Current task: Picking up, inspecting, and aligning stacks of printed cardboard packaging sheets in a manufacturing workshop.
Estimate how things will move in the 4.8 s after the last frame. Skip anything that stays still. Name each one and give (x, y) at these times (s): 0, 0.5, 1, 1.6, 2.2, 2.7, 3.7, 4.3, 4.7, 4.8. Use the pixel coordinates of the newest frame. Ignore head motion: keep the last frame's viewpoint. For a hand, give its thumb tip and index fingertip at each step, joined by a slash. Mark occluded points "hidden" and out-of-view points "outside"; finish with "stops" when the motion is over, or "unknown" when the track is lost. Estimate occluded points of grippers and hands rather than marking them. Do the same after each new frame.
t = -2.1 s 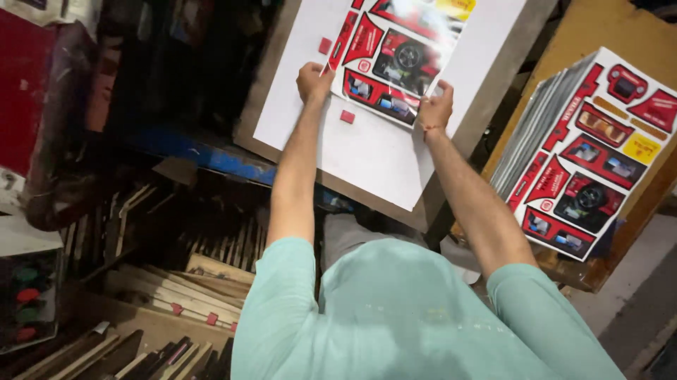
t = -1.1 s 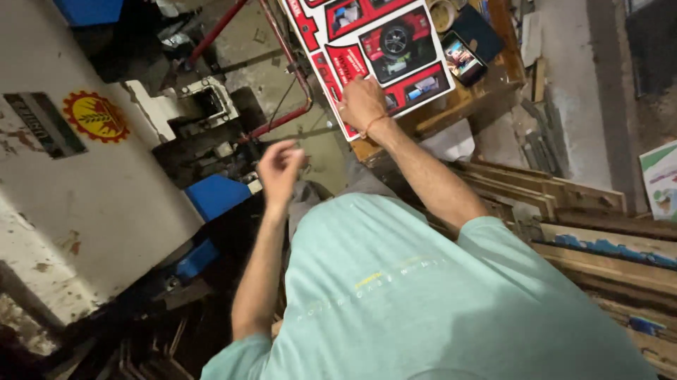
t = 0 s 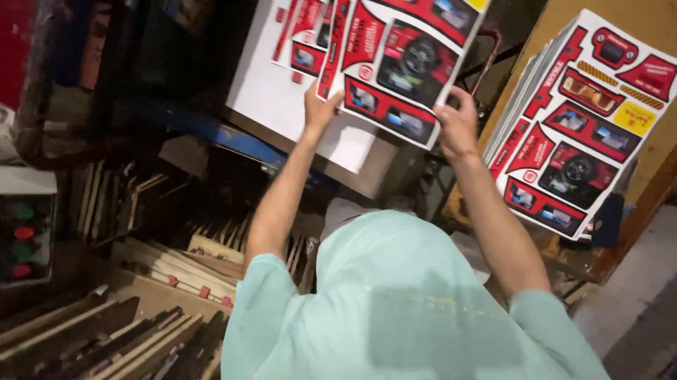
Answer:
red car-print sheet: (407, 47) (351, 30) hidden hidden hidden hidden hidden hidden hidden hidden
red car-print sheet: (584, 127) (584, 127) (584, 127) (560, 135) (491, 79) (367, 29) hidden hidden hidden (270, 35)
red car-print sheet: hidden hidden hidden hidden (580, 120) (580, 120) (587, 149) (583, 141) (489, 78) (425, 59)
left hand: (344, 91)/(337, 82) (301, 70)/(289, 68) (300, 113)/(296, 106) (517, 204)/(515, 190) (422, 134)/(423, 109) (307, 66)/(301, 63) (422, 160)/(422, 148) (562, 192)/(560, 162) (410, 131)/(406, 101) (356, 113)/(349, 94)
right hand: (437, 109)/(448, 88) (395, 79)/(396, 61) (478, 171)/(500, 180) (532, 188)/(531, 182) (497, 166)/(500, 145) (392, 88)/(401, 74) (506, 183)/(517, 188) (583, 212)/(596, 206) (497, 159)/(497, 138) (456, 135)/(457, 113)

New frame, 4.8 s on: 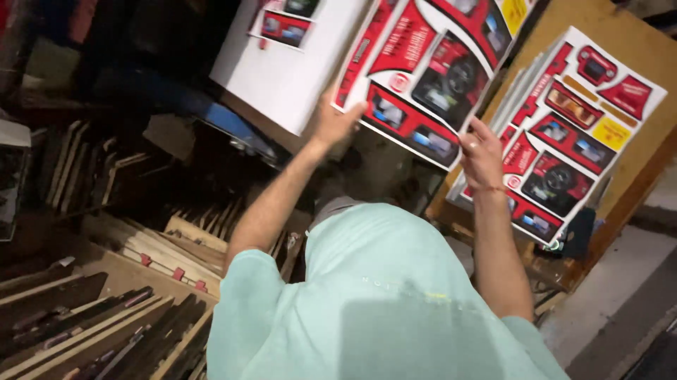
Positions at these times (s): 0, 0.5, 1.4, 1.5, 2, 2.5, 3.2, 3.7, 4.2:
red car-print sheet: (439, 58) (371, 13) hidden hidden hidden (303, 11) hidden hidden hidden
red car-print sheet: (571, 137) (571, 137) (571, 137) (557, 157) (554, 155) (436, 60) (362, 20) hidden hidden
left hand: (366, 105)/(361, 84) (316, 44)/(308, 41) (415, 143)/(413, 136) (453, 177)/(454, 168) (533, 197)/(525, 172) (368, 95)/(365, 85) (295, 54)/(288, 50) (364, 119)/(363, 107) (517, 218)/(517, 207)
right hand: (461, 137)/(463, 116) (403, 70)/(410, 59) (493, 185)/(500, 192) (499, 183)/(505, 190) (571, 227)/(585, 224) (461, 139)/(467, 117) (401, 73)/(399, 58) (485, 197)/(504, 204) (534, 201)/(531, 194)

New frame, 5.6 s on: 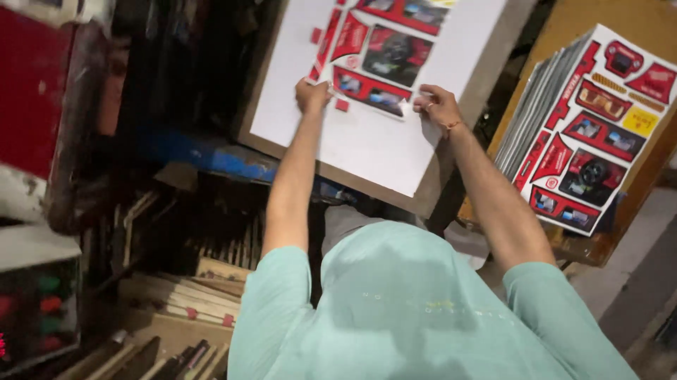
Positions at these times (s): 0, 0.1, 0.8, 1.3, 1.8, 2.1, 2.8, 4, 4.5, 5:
red car-print sheet: (383, 42) (370, 38) hidden hidden (346, 77) hidden hidden hidden hidden hidden
red car-print sheet: (594, 132) (594, 132) (622, 172) (623, 169) (512, 103) (388, 47) (347, 11) hidden hidden hidden
red car-print sheet: hidden hidden hidden hidden (600, 144) (600, 144) (600, 144) (581, 143) (396, 45) (369, 35)
left hand: (324, 82)/(318, 83) (315, 85)/(310, 86) (495, 198)/(495, 185) (569, 207)/(565, 184) (435, 142)/(432, 123) (333, 86)/(324, 83) (314, 107)/(301, 99) (551, 196)/(555, 178) (338, 98)/(331, 91) (310, 84)/(304, 84)
right hand: (424, 100)/(422, 84) (430, 101)/(427, 86) (538, 198)/(541, 201) (591, 215)/(616, 208) (524, 168)/(527, 145) (423, 99)/(431, 86) (522, 158)/(534, 158) (565, 206)/(561, 185) (431, 116)/(438, 100) (429, 101)/(430, 84)

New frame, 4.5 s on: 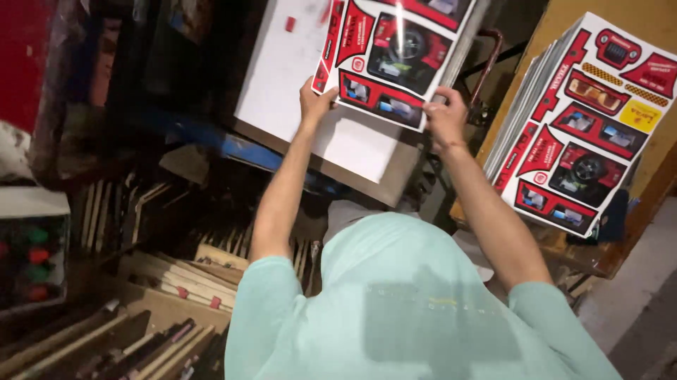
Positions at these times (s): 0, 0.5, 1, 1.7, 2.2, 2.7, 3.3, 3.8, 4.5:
red car-print sheet: (394, 37) (373, 33) hidden hidden (312, 50) hidden hidden hidden hidden
red car-print sheet: (585, 127) (585, 127) (585, 127) (580, 150) (490, 81) (375, 29) outside hidden hidden
red car-print sheet: hidden hidden hidden hidden (584, 131) (584, 131) (584, 131) (579, 139) (555, 106)
left hand: (337, 88)/(331, 81) (315, 79)/(310, 79) (391, 135)/(387, 126) (548, 196)/(542, 183) (412, 127)/(409, 109) (325, 67)/(317, 68) (293, 105)/(285, 98) (508, 202)/(512, 189) (519, 161)/(523, 138)
right hand: (427, 106)/(435, 91) (426, 93)/(428, 77) (499, 186)/(515, 187) (582, 219)/(603, 213) (510, 159)/(517, 135) (410, 84)/(417, 70) (498, 153)/(518, 158) (533, 179)/(537, 184) (557, 185)/(555, 161)

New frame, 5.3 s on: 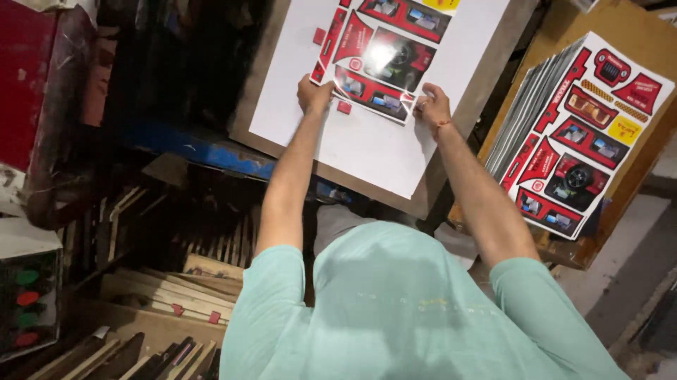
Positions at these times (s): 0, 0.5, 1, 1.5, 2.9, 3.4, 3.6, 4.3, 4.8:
red car-print sheet: (386, 44) (328, 32) hidden hidden hidden hidden hidden hidden hidden
red car-print sheet: (587, 139) (587, 139) (580, 151) (589, 151) (350, 17) hidden hidden hidden hidden
red car-print sheet: hidden hidden hidden (591, 149) (591, 149) (577, 157) (581, 154) (553, 119) (374, 45)
left hand: (331, 81)/(322, 80) (334, 147)/(323, 135) (518, 218)/(519, 198) (599, 209)/(604, 176) (317, 108)/(304, 100) (505, 207)/(506, 193) (539, 225)/(542, 208) (500, 169)/(499, 149) (326, 84)/(317, 85)
right hand: (423, 100)/(423, 81) (513, 178)/(530, 183) (536, 189)/(541, 194) (600, 218)/(600, 202) (521, 166)/(533, 168) (531, 195)/(535, 201) (547, 199)/(546, 199) (563, 194)/(565, 169) (410, 97)/(415, 84)

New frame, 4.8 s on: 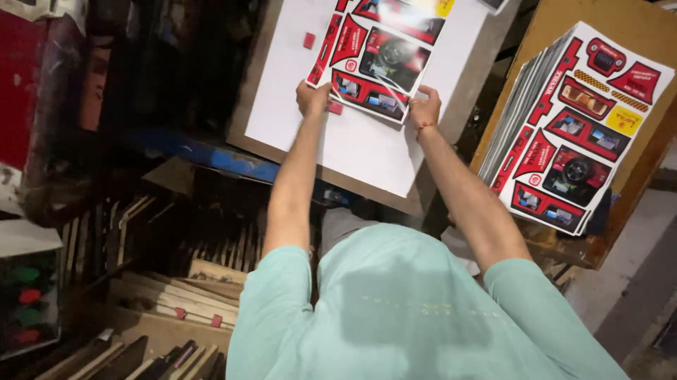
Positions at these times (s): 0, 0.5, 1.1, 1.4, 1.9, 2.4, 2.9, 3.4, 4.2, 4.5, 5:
red car-print sheet: (381, 47) (338, 19) hidden hidden hidden hidden hidden hidden hidden hidden hidden
red car-print sheet: (580, 132) (580, 132) (548, 149) (540, 138) (540, 124) (392, 45) (349, 31) hidden hidden (384, 22) hidden
red car-print sheet: hidden hidden hidden hidden (599, 149) (599, 149) (599, 149) (599, 149) (571, 151) (565, 153) (583, 166)
left hand: (332, 84)/(324, 85) (299, 92)/(287, 91) (500, 208)/(502, 194) (551, 213)/(548, 195) (550, 188)/(555, 164) (346, 91)/(338, 89) (294, 83)/(283, 80) (421, 162)/(417, 150) (500, 204)/(502, 186) (497, 196)/(499, 184) (516, 202)/(517, 195)
right hand: (415, 100)/(421, 86) (488, 125)/(493, 116) (533, 201)/(537, 206) (570, 214)/(566, 207) (589, 222)/(584, 197) (429, 105)/(437, 93) (442, 94)/(443, 81) (498, 194)/(522, 196) (518, 201)/(523, 202) (519, 205)/(529, 202) (535, 217)/(550, 206)

